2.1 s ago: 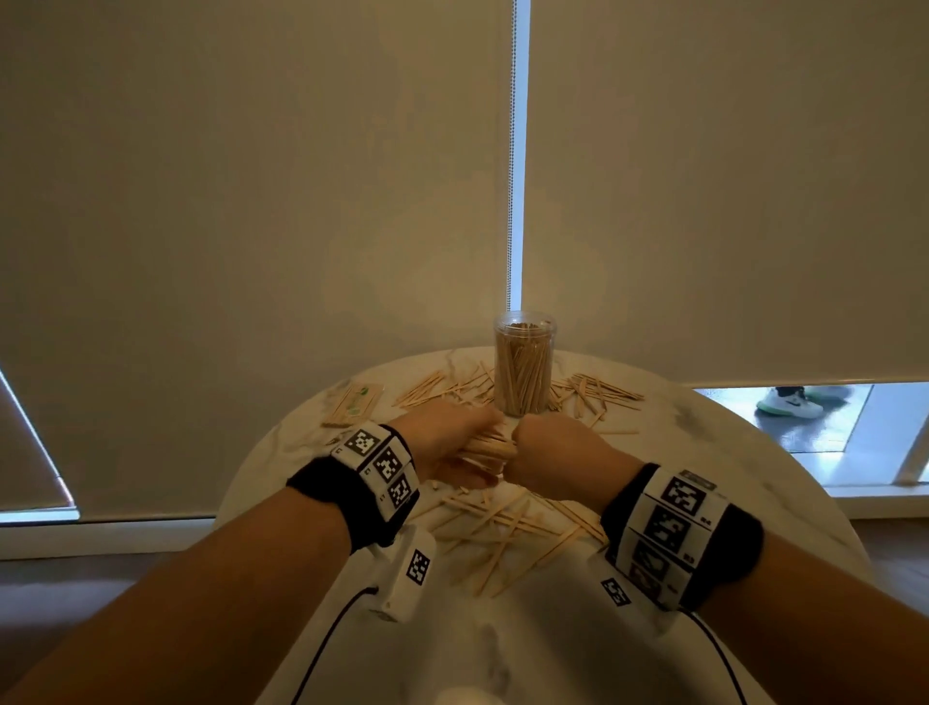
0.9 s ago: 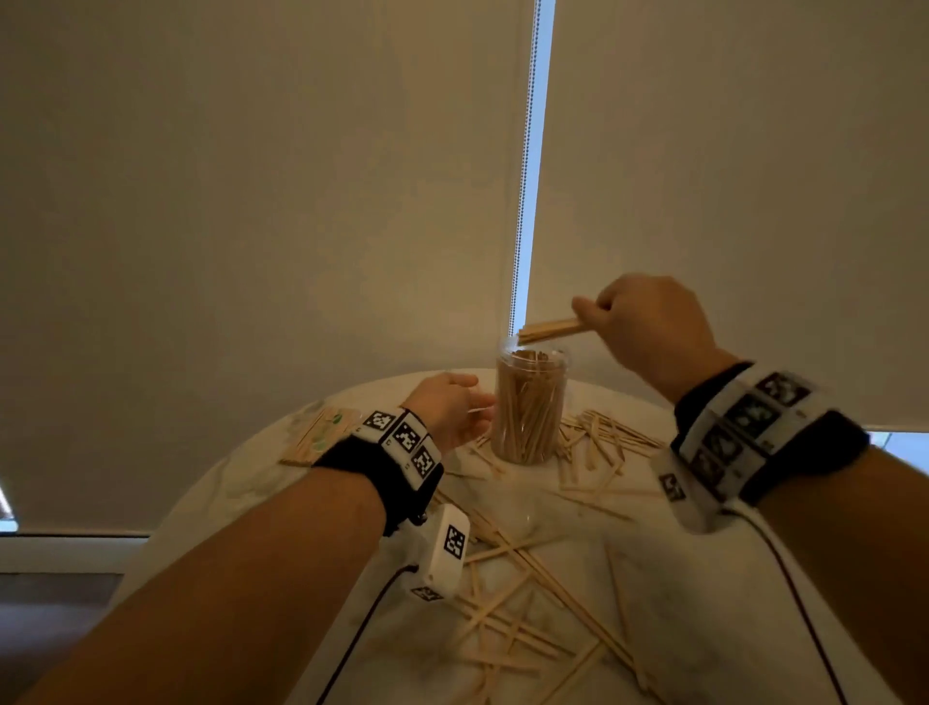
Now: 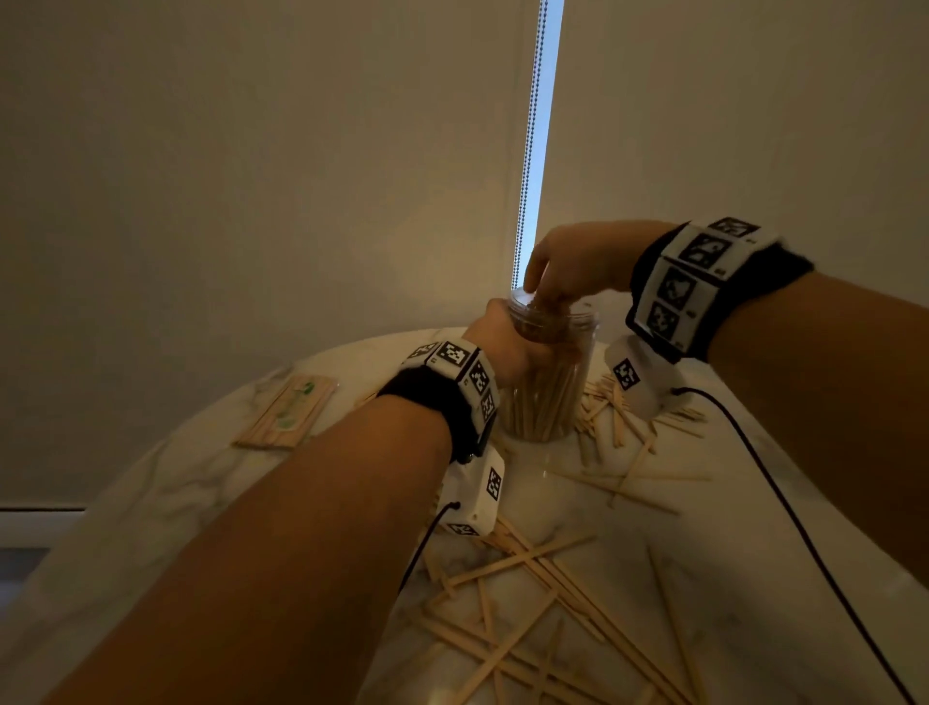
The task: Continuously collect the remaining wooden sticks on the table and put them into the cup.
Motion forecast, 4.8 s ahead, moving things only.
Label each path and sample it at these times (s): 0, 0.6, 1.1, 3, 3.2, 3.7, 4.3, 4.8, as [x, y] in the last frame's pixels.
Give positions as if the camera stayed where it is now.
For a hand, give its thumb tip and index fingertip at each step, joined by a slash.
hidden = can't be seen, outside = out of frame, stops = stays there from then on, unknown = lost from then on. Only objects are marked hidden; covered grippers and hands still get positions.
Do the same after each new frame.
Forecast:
bundle of wooden sticks: [530, 618] [530, 618] [493, 624] [556, 609] [557, 598] [562, 557] [570, 534] [468, 513]
left hand: [595, 352]/[549, 326] [500, 450]/[455, 426] [482, 692]/[434, 612] [557, 704]/[531, 674] [544, 695]/[523, 667] [559, 653]/[550, 628] [647, 579]/[630, 626] [491, 392]/[506, 444]
right hand: [545, 300]/[538, 298] [601, 427]/[643, 456] outside/[543, 692] [584, 658]/[570, 637] [604, 673]/[590, 661] [589, 575]/[619, 493] [620, 504]/[602, 501] outside/[498, 642]

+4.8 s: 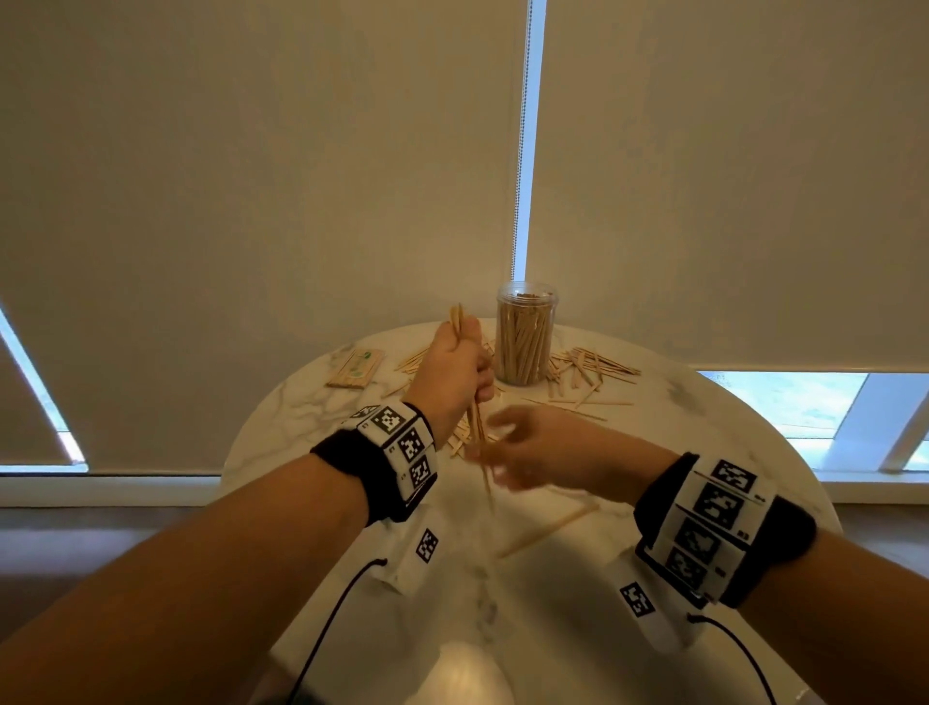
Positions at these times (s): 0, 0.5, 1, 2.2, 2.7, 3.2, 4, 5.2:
bundle of wooden sticks: [469, 385] [415, 361] [418, 405] [453, 426] [442, 411] [481, 386] [454, 369] [400, 385]
left hand: [475, 316]/[482, 338] [441, 345]/[433, 372] [436, 399]/[400, 412] [435, 450]/[427, 442] [453, 415]/[441, 428] [486, 382]/[503, 388] [448, 332]/[464, 349] [407, 334]/[407, 358]
right hand: [466, 444]/[482, 431] [546, 530]/[531, 527] [533, 434]/[536, 436] [523, 462]/[530, 462] [563, 455]/[565, 466] [501, 399]/[489, 408] [480, 424]/[481, 438] [501, 545]/[520, 544]

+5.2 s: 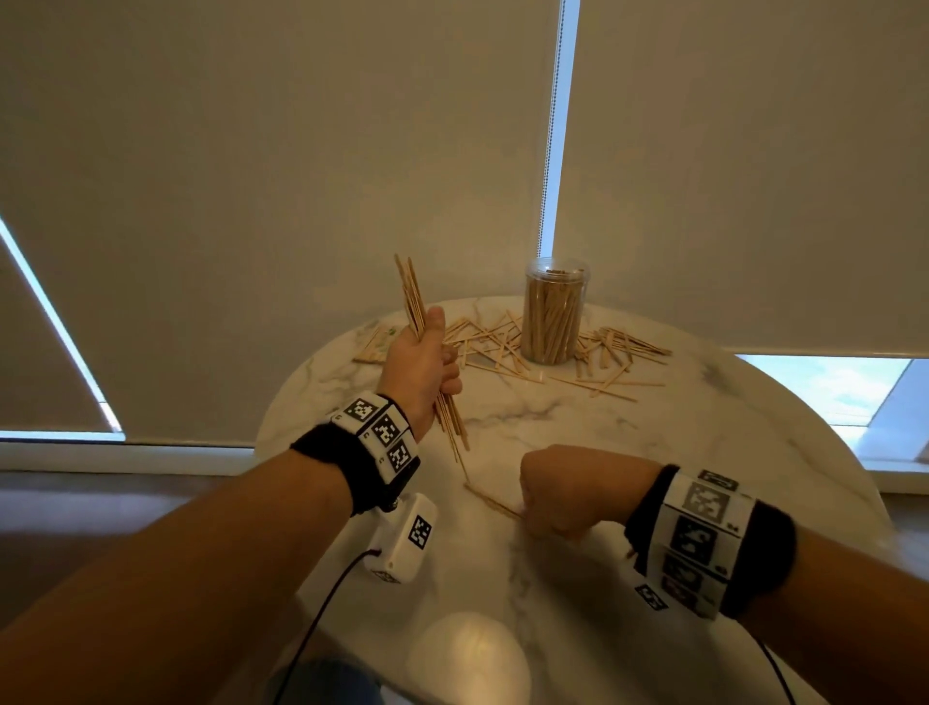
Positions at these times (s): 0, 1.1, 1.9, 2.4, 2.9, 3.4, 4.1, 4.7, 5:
bundle of wooden sticks: [431, 360] [524, 390] [479, 351] [498, 359] [516, 400] [516, 382] [515, 389] [562, 273] [578, 234]
left hand: [439, 308]/[438, 333] [557, 358]/[551, 377] [483, 326]/[504, 342] [475, 282]/[472, 295] [522, 351]/[518, 384] [507, 354]/[492, 377] [513, 350]/[508, 379] [489, 307]/[503, 327] [555, 310]/[508, 270]
right hand: [533, 522]/[552, 521] [515, 279]/[517, 286] [486, 420]/[487, 430] [508, 391]/[516, 410] [525, 416]/[541, 427] [538, 392]/[541, 379] [526, 389]/[536, 381] [576, 244]/[613, 282] [584, 206]/[621, 220]

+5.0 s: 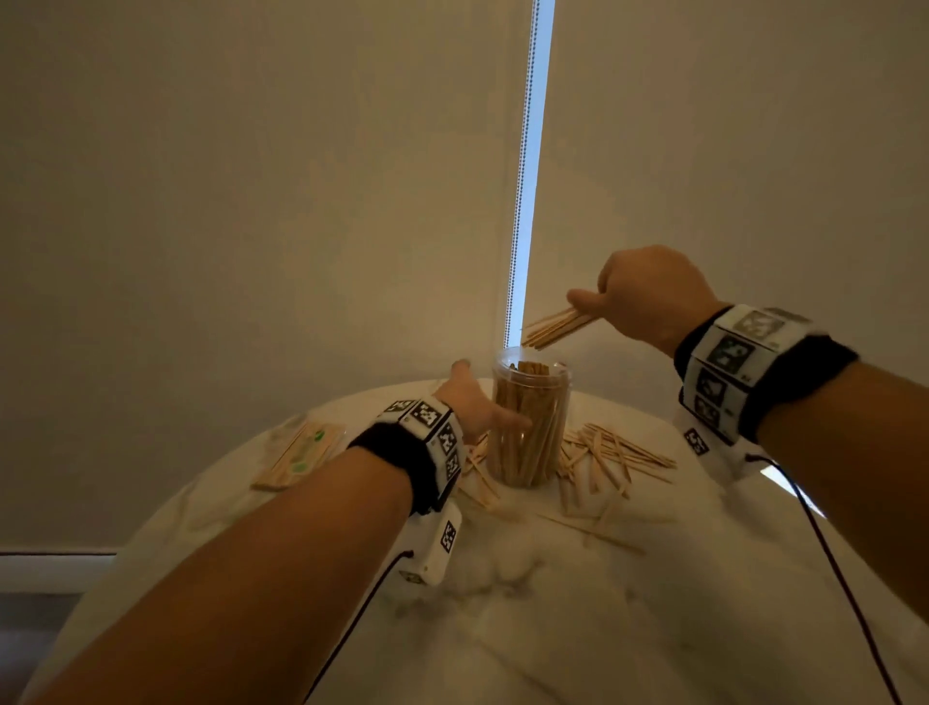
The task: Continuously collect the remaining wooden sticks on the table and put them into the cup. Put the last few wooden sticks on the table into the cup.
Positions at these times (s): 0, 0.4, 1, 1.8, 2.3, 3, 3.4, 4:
bundle of wooden sticks: [562, 326] [545, 351] [531, 385] [534, 390] hidden hidden hidden hidden
bundle of wooden sticks: [476, 465] [476, 465] [476, 465] [476, 465] [476, 465] [476, 456] [464, 459] [448, 524]
loose pile of wooden sticks: [610, 456] [610, 456] [610, 456] [610, 456] [610, 456] [603, 469] [599, 477] [619, 579]
left hand: [534, 426]/[470, 363] [560, 413]/[511, 368] [557, 416]/[506, 369] [556, 417]/[504, 367] [524, 428]/[487, 367] [465, 440]/[458, 413] [480, 435]/[469, 421] [461, 519]/[454, 498]
right hand: [569, 290]/[617, 311] [535, 328]/[557, 321] [523, 349]/[524, 352] [521, 355]/[529, 355] [579, 307]/[575, 320] unknown

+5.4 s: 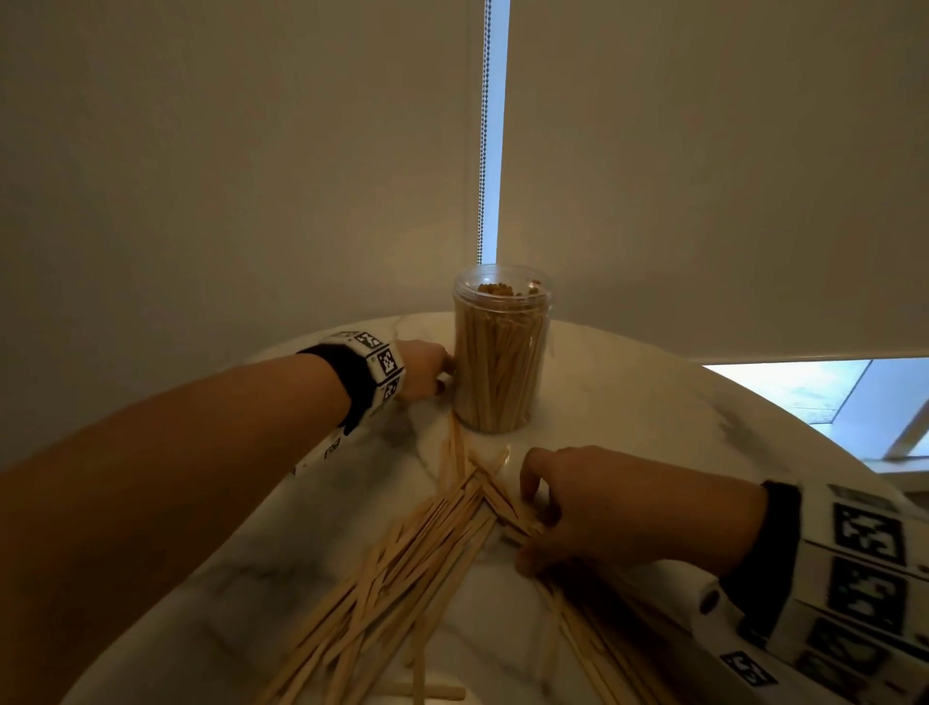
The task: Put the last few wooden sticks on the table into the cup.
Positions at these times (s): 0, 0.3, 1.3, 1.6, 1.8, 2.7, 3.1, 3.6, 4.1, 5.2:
bundle of wooden sticks: [421, 560] [421, 560] [434, 576] [447, 569] [458, 565] [487, 422] [415, 286] [491, 278] [536, 325] [460, 266]
loose pile of wooden sticks: [588, 611] [590, 609] [572, 627] [571, 644] [561, 631] [536, 623] stops
left hand: [440, 386]/[448, 377] [420, 427]/[438, 415] unknown
right hand: [512, 571]/[524, 497] [521, 570]/[530, 508] [577, 652]/[620, 658] [591, 689]/[626, 686] [587, 688]/[618, 685] [487, 493]/[476, 509] [439, 368]/[442, 395] [583, 260]/[570, 313] [625, 115]/[563, 129] [479, 320]/[511, 368]

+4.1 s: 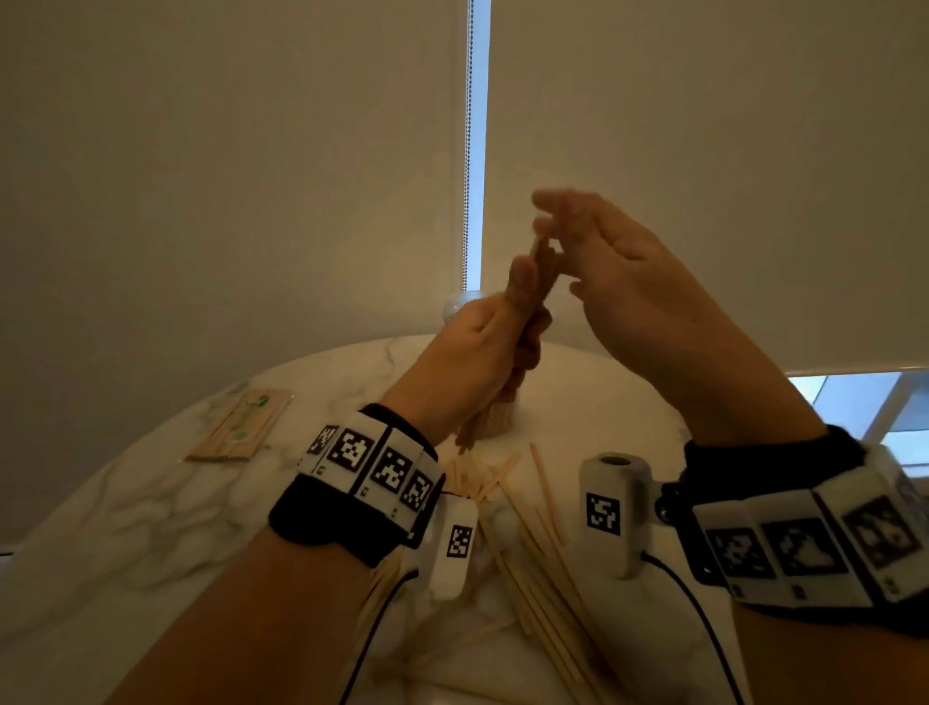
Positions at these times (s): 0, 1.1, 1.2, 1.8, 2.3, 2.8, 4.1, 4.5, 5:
bundle of wooden sticks: [511, 334] [452, 291] [447, 314] [495, 337] [510, 315] [514, 325] [491, 314] [489, 316] [490, 325]
left hand: [542, 267]/[545, 346] [372, 165]/[406, 193] [378, 171]/[435, 197] [500, 244]/[482, 273] [485, 263]/[465, 334] [476, 283]/[493, 330] [520, 347]/[450, 300] stops
right hand: [567, 188]/[527, 192] [468, 331]/[493, 369] [460, 365]/[485, 383] [507, 375]/[523, 379] [497, 331]/[532, 323] [561, 272]/[571, 322] [482, 277]/[501, 278] [481, 271]/[497, 288] [474, 288]/[485, 278]

